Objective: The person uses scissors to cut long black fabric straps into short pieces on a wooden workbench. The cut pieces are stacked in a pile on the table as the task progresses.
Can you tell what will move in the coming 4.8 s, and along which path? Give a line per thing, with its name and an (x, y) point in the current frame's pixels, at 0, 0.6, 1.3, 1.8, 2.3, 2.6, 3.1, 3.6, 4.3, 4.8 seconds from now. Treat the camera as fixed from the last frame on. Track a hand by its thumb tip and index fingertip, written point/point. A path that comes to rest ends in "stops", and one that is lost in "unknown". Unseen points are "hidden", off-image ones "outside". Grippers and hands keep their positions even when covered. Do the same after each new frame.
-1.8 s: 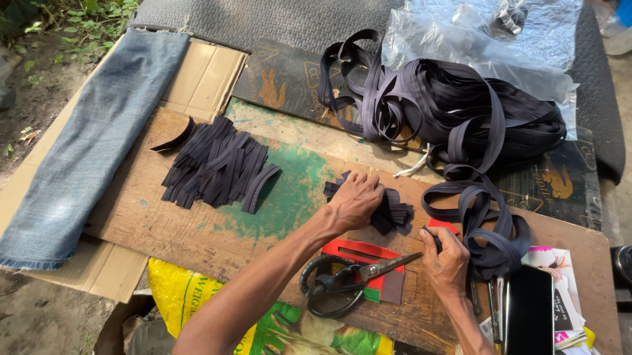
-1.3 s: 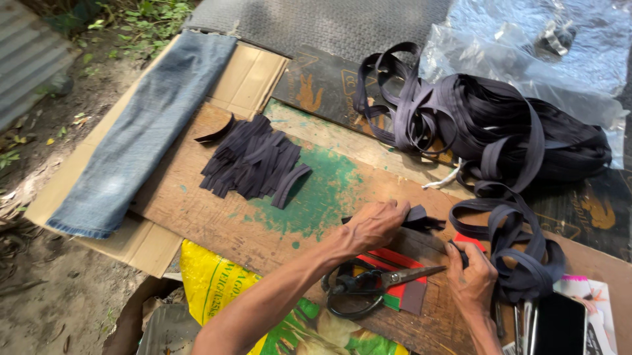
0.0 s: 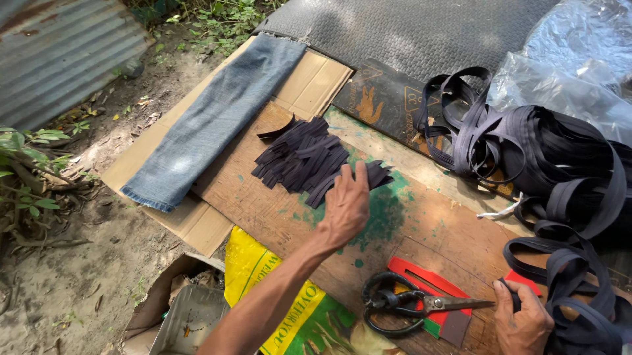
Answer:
small bundle of cut black strips: (363, 179) (379, 211) (379, 211) (379, 211) (379, 211) (379, 211) (379, 211) (348, 186) (346, 200) (346, 200)
large pile of cut black strips: (299, 158) (299, 158) (307, 154) (323, 150) (262, 124) (266, 147) (265, 154) (265, 154) (250, 143) (258, 146)
left hand: (357, 193)/(359, 174) (352, 177)/(346, 139) (333, 172)/(314, 123) (321, 165)/(313, 134) (270, 144)/(258, 115) (287, 166)/(257, 117) (402, 253)/(380, 182) (336, 191)/(336, 187) (276, 154)/(280, 135) (353, 218)/(343, 182)

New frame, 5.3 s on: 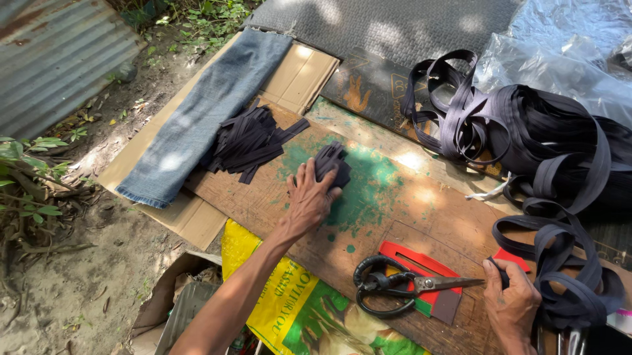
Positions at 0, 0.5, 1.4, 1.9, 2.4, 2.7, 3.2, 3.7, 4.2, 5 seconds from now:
black-handled scissors: (417, 284) (415, 284) (448, 214) (415, 214) (422, 216) (424, 216) (424, 217) (406, 197) (420, 301) (425, 297)
long black zipper strap: (555, 258) (553, 250) (561, 253) (546, 252) (546, 252) (548, 251) (546, 251) (545, 247) (541, 241) (538, 240)
left hand: (336, 188)/(331, 167) (383, 301)/(390, 280) (452, 255)/(439, 236) (397, 233)/(394, 227) (397, 235)/(394, 227) (395, 234)/(395, 225) (393, 235)/(395, 229) (407, 225)/(390, 222) (414, 353)/(420, 332) (431, 336)/(421, 327)
right hand: (487, 263)/(493, 264) (496, 270)/(496, 265) (461, 263)/(458, 253) (467, 272)/(470, 273) (467, 270)/(468, 269) (466, 270)/(468, 270) (462, 269)/(465, 268) (464, 262)/(463, 260) (471, 246)/(468, 246) (468, 250)/(466, 249)

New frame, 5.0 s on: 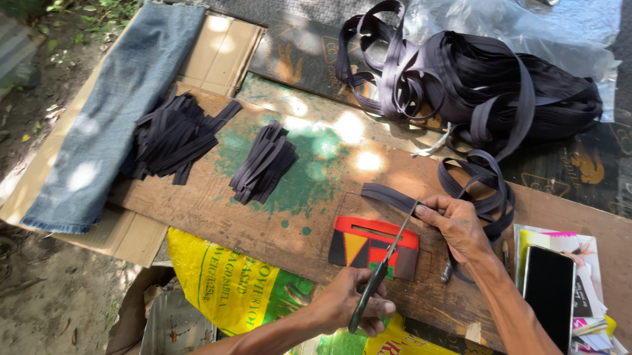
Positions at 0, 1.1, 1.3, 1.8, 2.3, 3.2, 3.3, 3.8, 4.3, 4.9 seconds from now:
black-handled scissors: (384, 264) (360, 173) (366, 171) (371, 174) (373, 178) (375, 280) (378, 279) (392, 263) (392, 262) (355, 242)
long black zipper strap: (480, 190) (487, 201) (489, 204) (485, 202) (487, 204) (484, 203) (483, 203) (485, 202) (486, 201) (477, 194)
gray pen: (447, 270) (447, 270) (447, 270) (447, 270) (447, 270) (447, 270) (447, 270) (447, 270) (447, 270) (451, 238)
left hand: (390, 304)/(381, 296) (350, 210)/(343, 200) (351, 203)/(346, 196) (351, 202)/(350, 196) (351, 204)/(351, 196) (370, 345)/(380, 314) (375, 342)/(384, 315) (390, 316)/(393, 297) (398, 307)/(389, 301) (363, 283)/(355, 279)
right hand: (419, 211)/(417, 209) (420, 235)/(424, 231) (419, 230)/(423, 228) (419, 229)/(424, 228) (418, 230)/(423, 228) (425, 209)/(424, 208) (425, 210)/(424, 209) (425, 213)/(424, 211) (424, 213)/(424, 213) (434, 262)/(453, 261)

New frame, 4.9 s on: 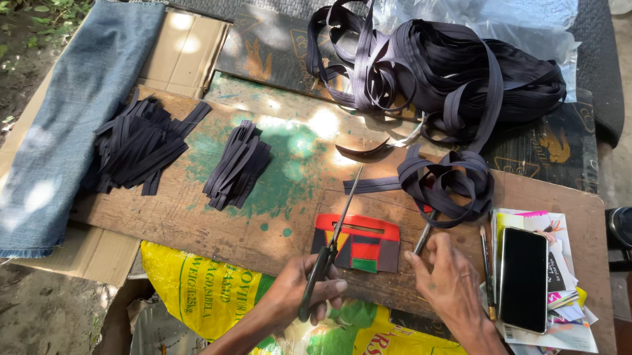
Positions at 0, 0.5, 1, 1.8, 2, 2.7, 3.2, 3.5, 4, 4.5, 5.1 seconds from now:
black-handled scissors: (332, 245) (337, 240) (331, 167) (347, 140) (327, 129) (330, 148) (319, 155) (348, 167) (346, 179) stops
long black zipper strap: (449, 185) (449, 185) (454, 180) (442, 185) (458, 184) (462, 177) (470, 191) (479, 198) stops
gray pen: (425, 235) (488, 261) (488, 253) (488, 253) (488, 253) (488, 253) (488, 253) hidden hidden hidden hidden
left hand: (342, 286)/(335, 281) (346, 279)/(338, 274) (323, 203)/(318, 200) (330, 173)/(336, 150) (315, 164)/(316, 155) (324, 177)/(316, 175) (337, 177)/(324, 178) (349, 202)/(341, 198) (340, 216)/(335, 204) (337, 205)/(327, 202) (326, 206)/(325, 197)
right hand: (413, 257)/(431, 254) (475, 293)/(496, 281) (404, 191)/(405, 187) (423, 174)/(429, 163) (400, 168)/(401, 152) (465, 204)/(477, 200) (483, 192)/(472, 191) (397, 230)/(390, 229) (395, 242)/(403, 247) (398, 230)/(402, 230) (398, 229)/(400, 227)

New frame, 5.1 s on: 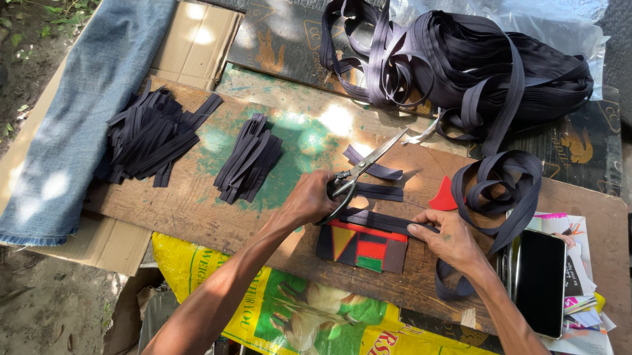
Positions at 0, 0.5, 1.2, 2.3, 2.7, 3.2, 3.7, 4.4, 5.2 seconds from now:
black-handled scissors: (355, 174) (356, 174) (354, 170) (382, 257) (381, 257) (379, 261) (357, 161) (353, 172) (343, 225)
left hand: (338, 202)/(336, 194) (339, 204)/(336, 194) (338, 198)/(337, 191) (378, 315)/(382, 295) (380, 312)/(381, 296) (388, 302)/(377, 300) (352, 202)/(343, 195) (339, 200)/(334, 191) (346, 273)/(355, 253)
right hand: (411, 227)/(413, 226) (409, 227)/(413, 223) (404, 224)/(407, 220) (410, 207)/(408, 207) (409, 207)/(408, 208) (408, 215)/(408, 208) (405, 232)/(407, 226) (408, 226)/(410, 225) (412, 211)/(411, 208)

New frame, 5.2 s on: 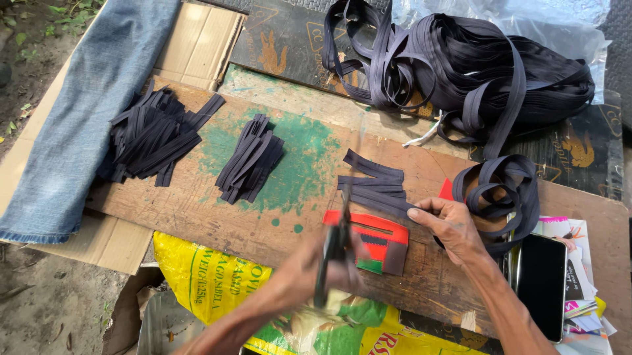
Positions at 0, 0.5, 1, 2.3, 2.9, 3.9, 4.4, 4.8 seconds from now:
black-handled scissors: (343, 227) (384, 264) (385, 265) (347, 166) (350, 171) (366, 286) (381, 264) (381, 266)
left hand: (346, 276)/(355, 256) (381, 327)/(384, 303) (384, 320)/(385, 301) (342, 200)/(333, 193) (337, 200)/(333, 193) (362, 346)/(371, 320) (377, 320)/(382, 296) (384, 316)/(381, 301)
right hand: (413, 213)/(412, 210) (415, 215)/(412, 212) (414, 214)/(413, 213) (405, 235)/(409, 233) (407, 227)/(410, 225) (414, 210)/(411, 209) stops

